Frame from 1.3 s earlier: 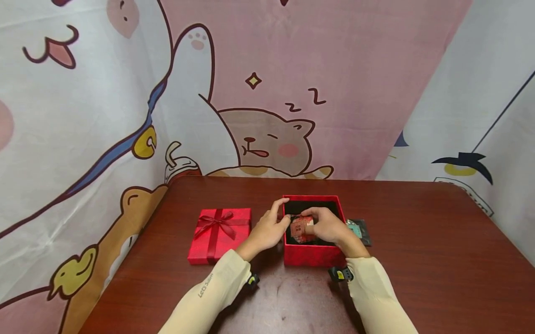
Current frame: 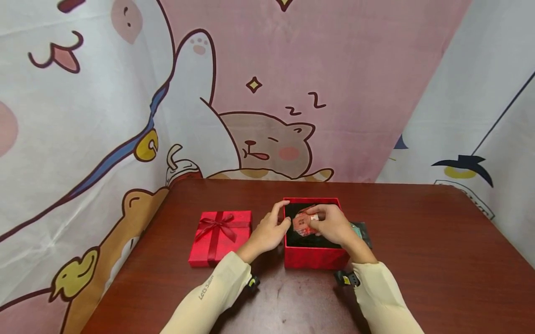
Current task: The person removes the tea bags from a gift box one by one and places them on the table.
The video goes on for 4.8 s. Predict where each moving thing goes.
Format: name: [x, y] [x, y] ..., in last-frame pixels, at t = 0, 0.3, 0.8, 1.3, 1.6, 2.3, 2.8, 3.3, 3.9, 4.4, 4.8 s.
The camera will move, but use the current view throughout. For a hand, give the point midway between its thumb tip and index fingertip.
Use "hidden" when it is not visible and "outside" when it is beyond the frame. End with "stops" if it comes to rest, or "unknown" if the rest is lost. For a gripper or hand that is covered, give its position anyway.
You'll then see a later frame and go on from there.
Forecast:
black tea bag with pink label: [303, 225] [304, 223] [309, 221] [315, 219] [319, 218] [329, 218] [336, 217] [345, 218] [352, 217] [359, 215] [365, 216]
right hand: [313, 218] [315, 217] [322, 214] [330, 211] [334, 211] [346, 210] [354, 212] [363, 210] [370, 209] [377, 208] [383, 208]

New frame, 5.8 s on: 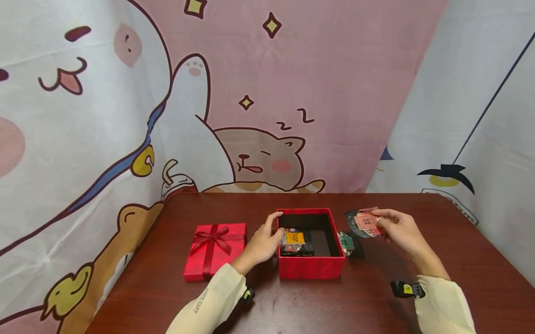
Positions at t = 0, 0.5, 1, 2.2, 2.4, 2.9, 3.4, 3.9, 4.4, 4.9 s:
black tea bag with pink label: [364, 224] [368, 228] [372, 230] [376, 236] [377, 237] [376, 239] stops
right hand: [381, 216] [384, 221] [389, 224] [393, 230] [394, 232] [392, 234] [396, 228] [400, 228] [403, 230] [408, 227]

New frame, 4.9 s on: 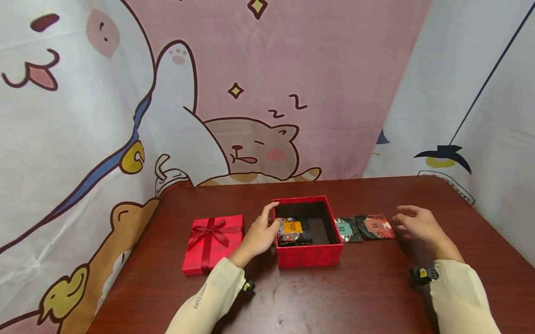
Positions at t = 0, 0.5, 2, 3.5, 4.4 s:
right hand: [405, 213] [402, 211] [387, 205] [369, 202] [354, 205]

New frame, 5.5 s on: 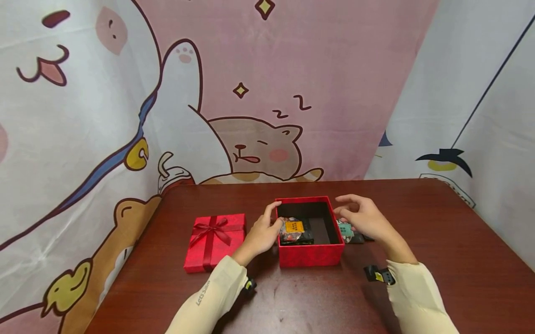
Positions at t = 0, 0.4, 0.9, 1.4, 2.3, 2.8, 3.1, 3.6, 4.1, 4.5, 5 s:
right hand: [344, 205] [338, 204] [331, 206] [321, 204] [311, 205] [307, 207] [305, 207] [301, 210] stops

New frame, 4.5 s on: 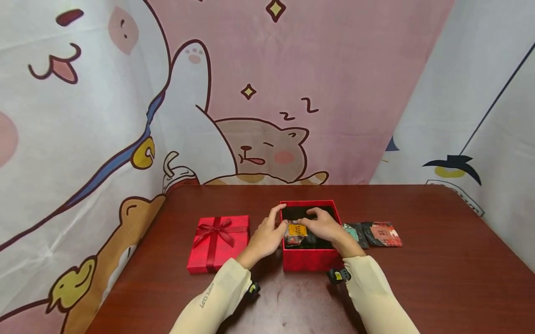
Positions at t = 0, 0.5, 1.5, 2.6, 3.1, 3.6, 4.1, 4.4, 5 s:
patterned tea bag with yellow label: [299, 232] [298, 232] [297, 231] [301, 220] [309, 218] [321, 216] [332, 215] [340, 216] [349, 216]
right hand: [309, 217] [310, 216] [305, 220] [310, 215] [320, 210] [333, 209] [345, 209] [354, 208] [364, 208]

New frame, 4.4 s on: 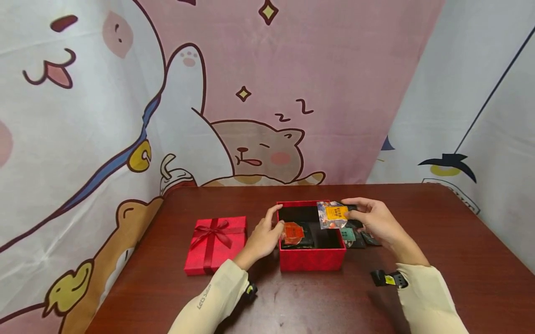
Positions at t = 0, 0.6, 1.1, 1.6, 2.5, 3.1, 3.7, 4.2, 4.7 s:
patterned tea bag with yellow label: [335, 215] [344, 215] [351, 214] [355, 217] [360, 217] [365, 217] [370, 217] [376, 218] [380, 220]
right hand: [349, 208] [359, 207] [366, 205] [371, 208] [375, 209] [380, 207] [386, 208] [393, 208] [395, 210]

